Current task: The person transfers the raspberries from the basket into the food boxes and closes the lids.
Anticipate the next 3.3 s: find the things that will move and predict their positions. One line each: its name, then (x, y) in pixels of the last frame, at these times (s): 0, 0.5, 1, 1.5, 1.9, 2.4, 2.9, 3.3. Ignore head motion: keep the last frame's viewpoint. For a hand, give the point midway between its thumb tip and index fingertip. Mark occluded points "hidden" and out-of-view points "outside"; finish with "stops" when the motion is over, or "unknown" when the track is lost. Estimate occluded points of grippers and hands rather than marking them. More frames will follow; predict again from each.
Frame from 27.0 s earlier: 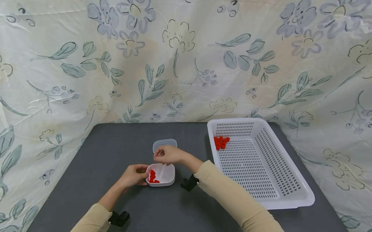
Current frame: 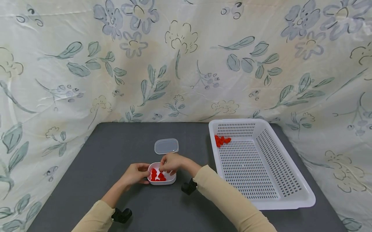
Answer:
right hand: (162, 171) (159, 175) (159, 174) (162, 160) (171, 141) (187, 125) (209, 122) (217, 129)

